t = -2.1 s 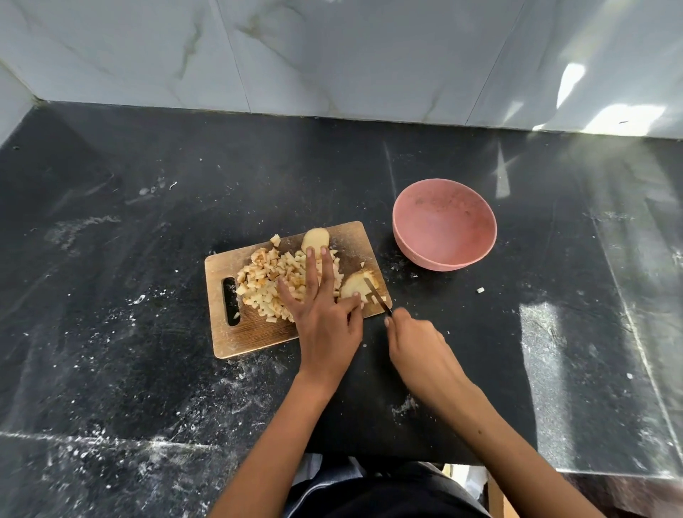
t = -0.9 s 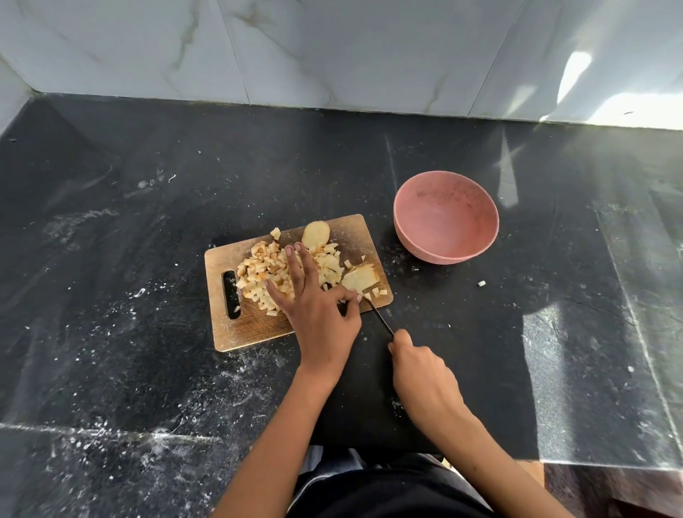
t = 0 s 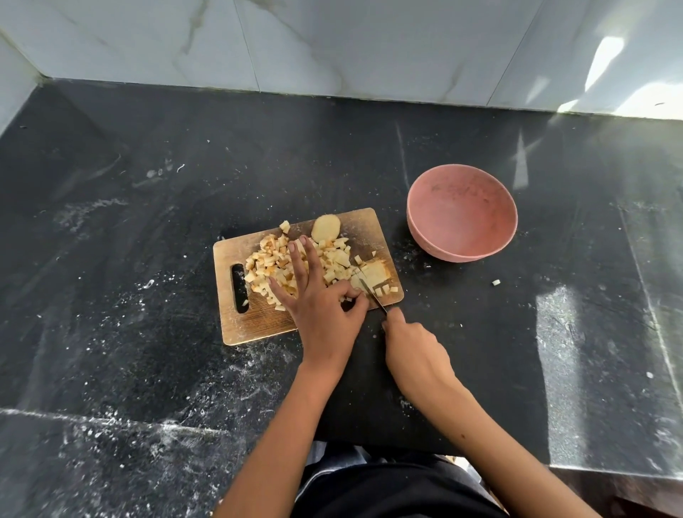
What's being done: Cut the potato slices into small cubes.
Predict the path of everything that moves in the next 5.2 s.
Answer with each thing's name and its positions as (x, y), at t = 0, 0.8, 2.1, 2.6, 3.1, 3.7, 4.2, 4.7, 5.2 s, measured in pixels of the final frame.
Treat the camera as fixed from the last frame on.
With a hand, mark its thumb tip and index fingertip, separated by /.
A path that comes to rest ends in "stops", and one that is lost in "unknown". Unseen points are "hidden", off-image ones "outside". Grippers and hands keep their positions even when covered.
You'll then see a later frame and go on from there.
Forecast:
small knife with yellow handle: (381, 307) (372, 303) (402, 267) (382, 249) (361, 231) (370, 245) (376, 236) (366, 213) (384, 240)
pale potato slice cut into strips: (371, 276) (371, 274) (371, 274) (355, 274) hidden hidden hidden hidden hidden
round potato slice: (326, 229) (326, 229) (326, 229) (326, 229) (326, 229) (326, 229) (328, 220) (318, 215) (294, 241)
pile of diced potato: (288, 268) (288, 268) (301, 265) (305, 268) (307, 269) (308, 268) (315, 274) stops
left hand: (361, 291)/(358, 300) (354, 290)/(356, 292) (337, 291)/(328, 271) (323, 298)/(317, 289) (313, 298)/(319, 292) (316, 277)/(320, 271) (345, 215)/(328, 211) (312, 213)/(311, 218) (295, 237)/(290, 241)
right hand: (394, 331)/(392, 327) (381, 321)/(382, 317) (386, 302)/(402, 292) (375, 280)/(375, 268) (360, 252)/(353, 244) (359, 286)/(360, 256) (369, 259)/(369, 249) (366, 231)/(363, 232) (382, 259)/(377, 258)

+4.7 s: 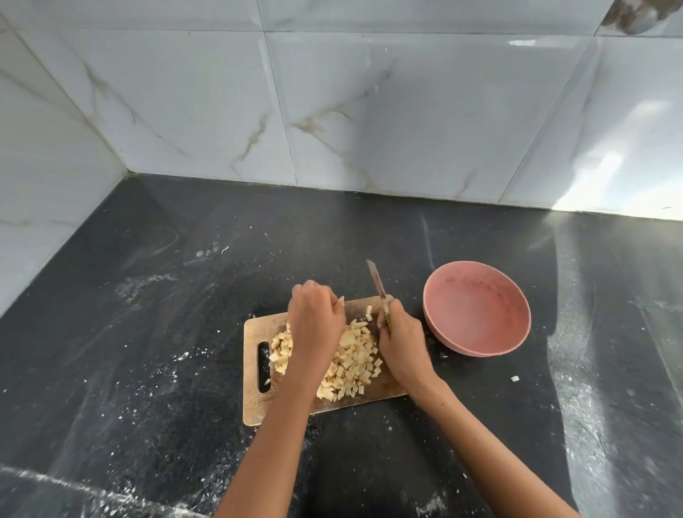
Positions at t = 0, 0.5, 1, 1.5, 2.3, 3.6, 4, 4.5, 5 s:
small knife with yellow handle: (384, 302) (401, 329) (383, 319) (374, 324) (443, 357) (422, 368) (414, 371) (417, 378) (426, 381)
round potato slice: (340, 301) (318, 328) (309, 345) (317, 352) (382, 356) (396, 362) stops
pile of diced potato: (336, 360) (336, 360) (329, 358) (327, 357) (309, 352) stops
left hand: (335, 300)/(334, 304) (319, 325)/(314, 328) (308, 338)/(303, 341) (316, 344)/(311, 348) (377, 344)/(370, 331) (399, 375)/(394, 370) (394, 369)/(399, 365) (393, 368)/(399, 369) (398, 363)/(403, 370)
right hand: (384, 319)/(382, 320) (399, 347)/(394, 346) (384, 345)/(378, 339) (363, 360)/(365, 341) (422, 369)/(434, 375) (421, 377)/(428, 394) (416, 378)/(423, 392) (434, 407)/(430, 406) (432, 397)/(438, 412)

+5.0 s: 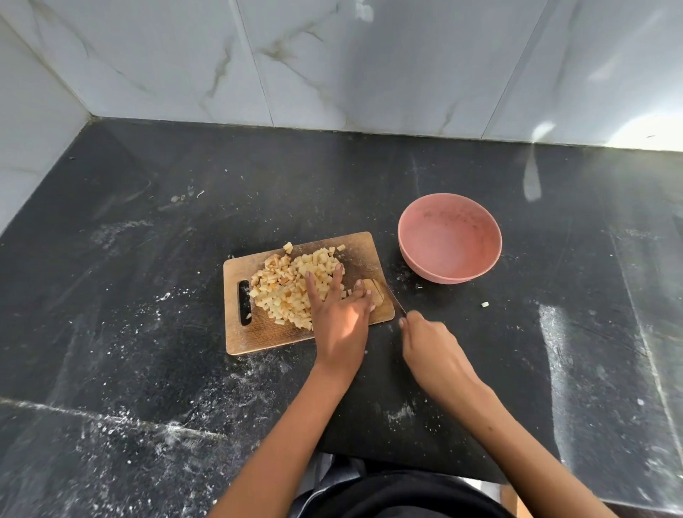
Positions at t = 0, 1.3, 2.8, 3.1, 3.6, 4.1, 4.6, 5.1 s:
small knife with yellow handle: (399, 307) (384, 298) (373, 291) (388, 324) (380, 303) (370, 298) (391, 338) (370, 302)
left hand: (373, 292)/(378, 300) (371, 296)/(374, 305) (363, 292)/(360, 295) (366, 299)/(361, 294) (365, 296)/(361, 292) (362, 293)/(360, 293) (361, 298)/(357, 295) (359, 298)/(358, 297)
right hand: (404, 321)/(410, 334) (395, 316)/(395, 322) (386, 314)/(384, 306) (402, 348)/(399, 349) (388, 316)/(390, 318) (383, 320)/(381, 308) (397, 347)/(406, 361) (384, 322)/(382, 316)

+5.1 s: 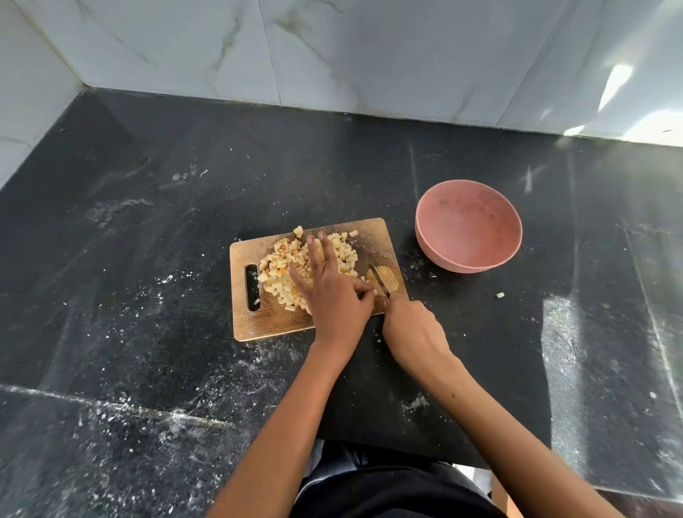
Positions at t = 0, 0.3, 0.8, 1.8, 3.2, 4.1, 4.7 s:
small knife with yellow handle: (384, 289) (384, 290) (406, 314) (405, 330) (411, 254) (393, 249) (411, 271)
left hand: (373, 286)/(371, 285) (370, 286)/(368, 282) (373, 283)/(368, 285) (371, 283)/(365, 281) (377, 292)/(379, 273) (377, 289)/(377, 285) (380, 269)/(389, 254)
right hand: (400, 311)/(396, 305) (398, 314)/(393, 305) (408, 322)/(415, 338) (409, 343)/(419, 358) (401, 287)/(410, 281) (393, 274)/(396, 267) (408, 282)/(412, 289)

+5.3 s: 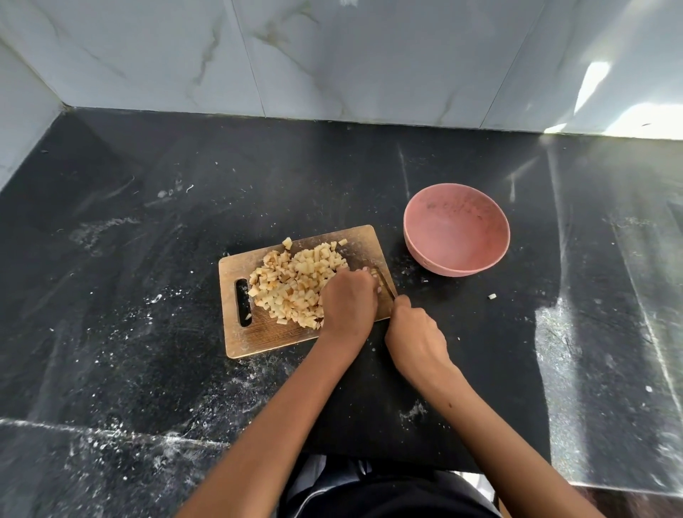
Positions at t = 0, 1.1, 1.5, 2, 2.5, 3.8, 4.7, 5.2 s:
small knife with yellow handle: (391, 292) (388, 300) (400, 315) (378, 284) (394, 319) (392, 307) (378, 304) (385, 310)
left hand: (371, 271)/(370, 282) (367, 288)/(372, 293) (369, 287)/(371, 289) (364, 289)/(367, 288) (366, 292)/(368, 292) (362, 295)/(367, 292) (359, 293)/(361, 299) (356, 293)/(358, 287)
right hand: (405, 323)/(400, 310) (405, 328)/(400, 312) (402, 328)/(409, 345) (392, 308)/(390, 296) (403, 338)/(405, 346) (394, 319)/(400, 333) (392, 332)/(392, 313) (387, 321)/(391, 329)

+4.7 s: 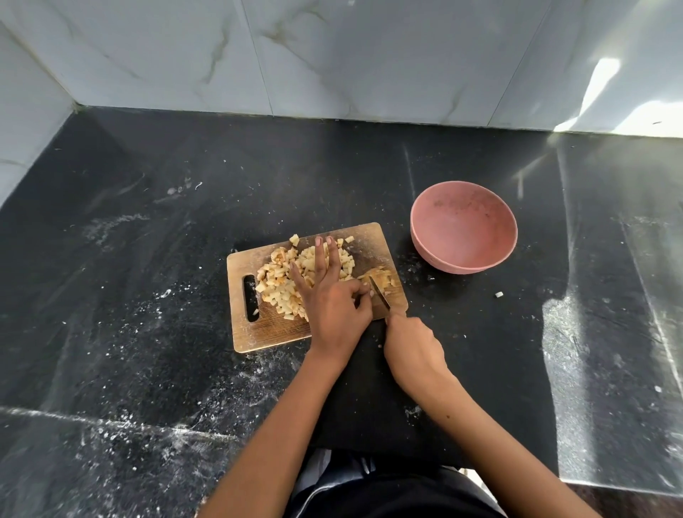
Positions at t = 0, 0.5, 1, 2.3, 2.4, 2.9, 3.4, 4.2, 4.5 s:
small knife with yellow handle: (384, 301) (391, 306) (374, 290) (391, 313) (395, 319) (428, 300) (414, 264) (366, 249) (378, 225)
pile of diced potato: (298, 278) (298, 278) (298, 278) (298, 278) (298, 278) (298, 278) (308, 280) (315, 281) (319, 280)
left hand: (365, 290)/(367, 295) (363, 290)/(364, 284) (363, 289)/(363, 289) (360, 288)/(359, 293) (361, 287)/(359, 292) (390, 292)/(392, 266) (352, 273)/(364, 269) (327, 277)/(333, 267) (322, 275)/(321, 271)
right hand: (398, 328)/(398, 310) (393, 317)/(397, 326) (388, 315)/(384, 304) (403, 328)/(403, 329) (408, 334)/(408, 338) (423, 308)/(435, 327) (396, 296)/(407, 292) (371, 275)/(362, 270) (358, 258)/(368, 246)

